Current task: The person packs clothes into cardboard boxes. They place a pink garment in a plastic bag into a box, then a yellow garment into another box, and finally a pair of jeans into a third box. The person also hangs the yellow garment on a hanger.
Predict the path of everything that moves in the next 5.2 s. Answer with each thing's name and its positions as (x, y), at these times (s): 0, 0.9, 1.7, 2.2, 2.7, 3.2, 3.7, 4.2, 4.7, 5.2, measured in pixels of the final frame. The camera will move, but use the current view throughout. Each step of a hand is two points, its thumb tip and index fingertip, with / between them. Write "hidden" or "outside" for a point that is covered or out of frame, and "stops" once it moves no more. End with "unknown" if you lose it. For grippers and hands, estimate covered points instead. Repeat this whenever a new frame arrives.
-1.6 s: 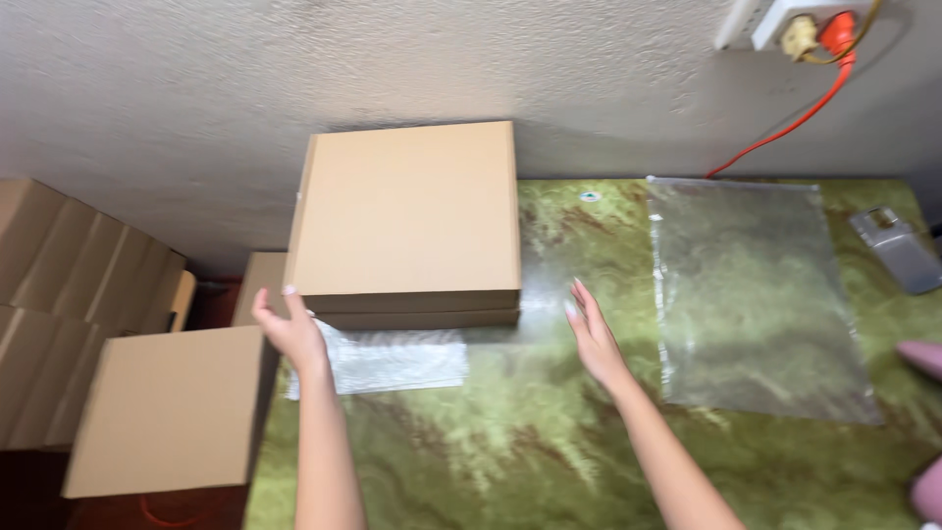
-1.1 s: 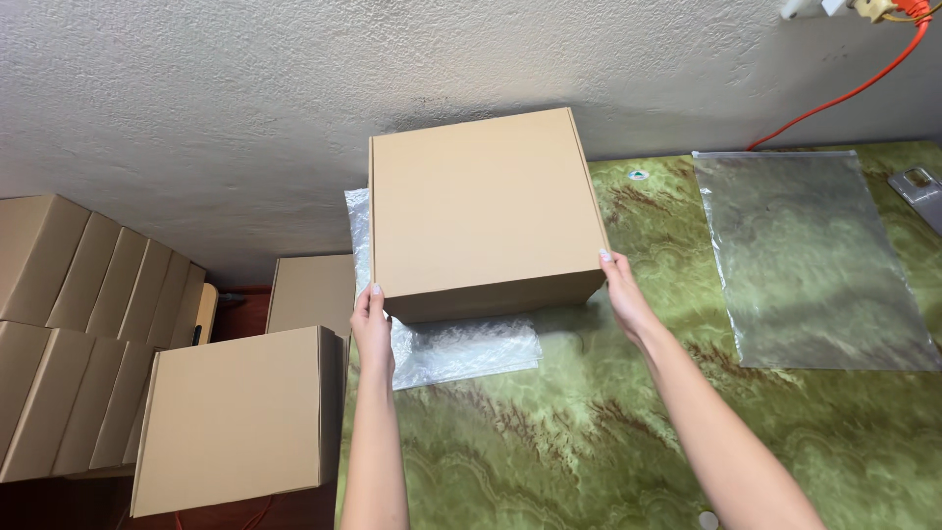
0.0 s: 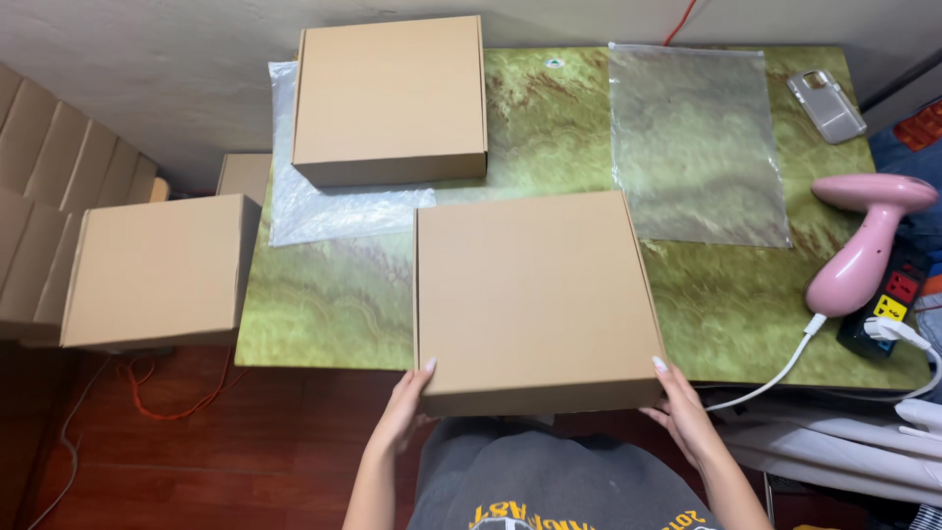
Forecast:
brown cardboard mailer box: (533, 302) (536, 219) (518, 191) stops
folded blue jeans: hidden (523, 285) (487, 237) (470, 259) (541, 258) (517, 261) (496, 269) (497, 266) (508, 274) (520, 280)
clear plastic zip bag: hidden (521, 282) (496, 231) (500, 230) (556, 228) (534, 241) (527, 254) (521, 252) (519, 255) (539, 261)
left hand: (431, 366)/(440, 369) (411, 109)/(393, 84) (510, 325)/(485, 268) (376, 263)/(381, 255) (433, 307)/(435, 286) (385, 177)/(419, 191) (389, 183)/(412, 213) (373, 180)/(404, 210) (360, 176)/(396, 204) (361, 183)/(391, 205)
right hand: (657, 368)/(649, 357) (581, 295)/(606, 273) (493, 238)/(505, 251) (620, 196)/(660, 158) (603, 176)/(607, 176) (525, 244)/(551, 242) (403, 201)/(439, 204) (438, 203)/(462, 214) (697, 271)/(719, 278) (807, 283)/(822, 289)

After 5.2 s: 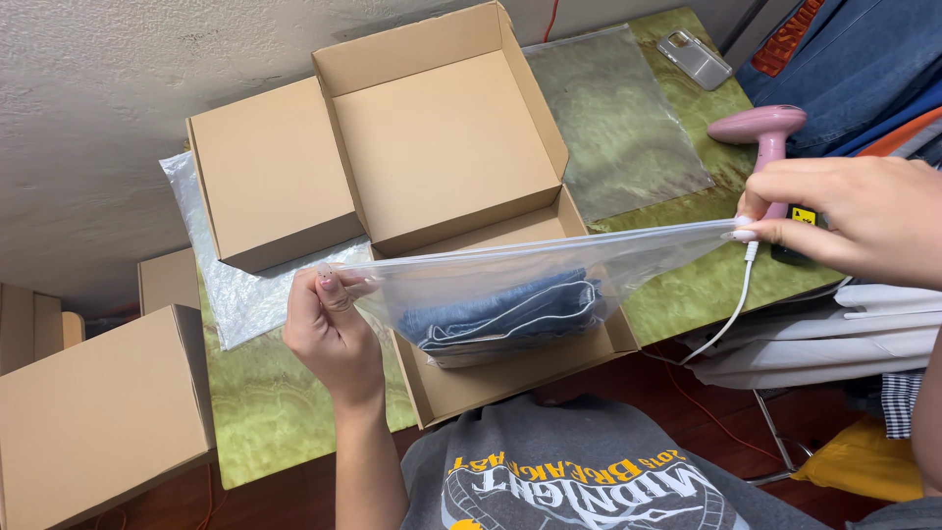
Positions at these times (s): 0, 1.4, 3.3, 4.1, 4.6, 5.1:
folded blue jeans: (503, 315) (519, 305) hidden hidden (505, 295) (471, 295)
clear plastic zip bag: (515, 291) (553, 290) (432, 265) (383, 294) (267, 276) (570, 80)
left hand: (319, 277)/(355, 285) (387, 296)/(385, 269) (241, 298)/(242, 296) (252, 268)/(287, 273) (162, 281)/(138, 273) outside
right hand: (748, 233)/(760, 234) (530, 313)/(512, 286) unknown

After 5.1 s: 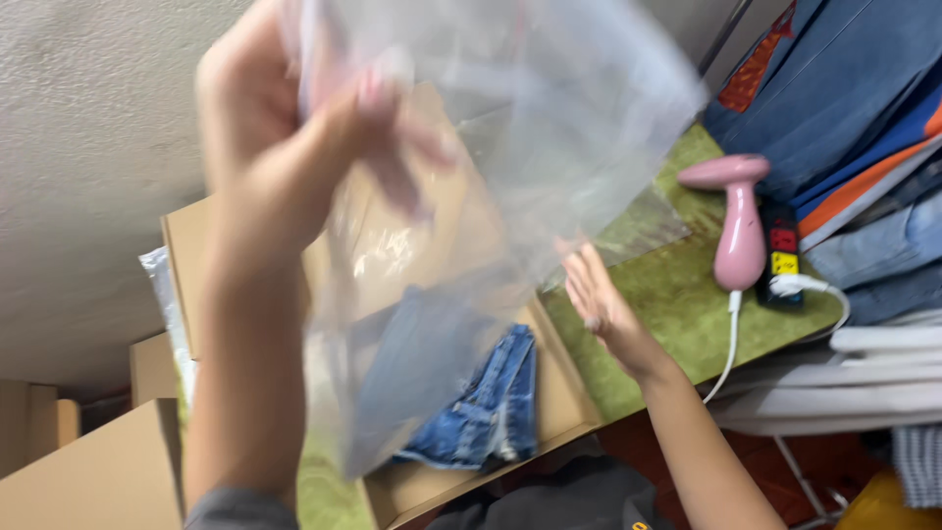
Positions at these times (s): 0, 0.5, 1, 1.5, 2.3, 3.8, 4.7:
brown cardboard mailer box: (434, 309) (434, 309) (434, 309) (434, 309) (434, 309) (415, 314) (495, 385)
folded blue jeans: (449, 386) (449, 386) (449, 386) (449, 386) (449, 386) (637, 280) (633, 276)
clear plastic zip bag: (478, 206) (610, 204) (568, 184) (567, 182) (566, 178) (521, 182) (521, 182)
left hand: (396, 82)/(369, 103) (533, 103)/(511, 116) (579, 224)/(554, 201) (573, 225)/(548, 206) (565, 235)/(535, 212) (285, 264)/(251, 251) (324, 454)/(342, 425)
right hand: (594, 315)/(576, 235) (684, 176)/(677, 174) (605, 148)/(611, 120) (589, 176)/(587, 150) (609, 219)/(607, 188) (709, 283)/(703, 277) (603, 261)/(607, 303)

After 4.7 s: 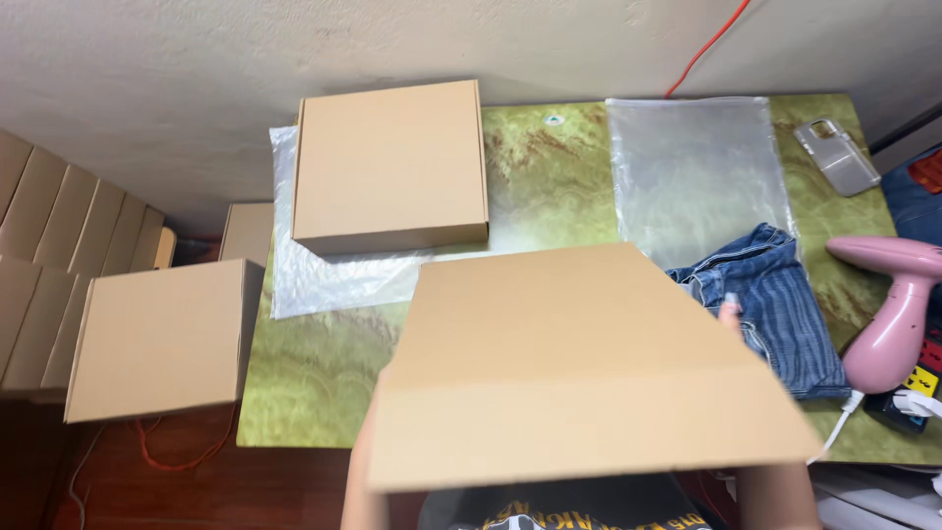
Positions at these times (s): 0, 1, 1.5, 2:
brown cardboard mailer box: (567, 368) (534, 334) (535, 334) (536, 316)
left hand: (393, 362)/(415, 344) (434, 407)/(433, 404) (441, 413)/(432, 403) (472, 425)/(436, 370)
right hand: (732, 292)/(713, 336) (645, 363)/(636, 377) (650, 362)/(654, 394) (638, 376)/(664, 355)

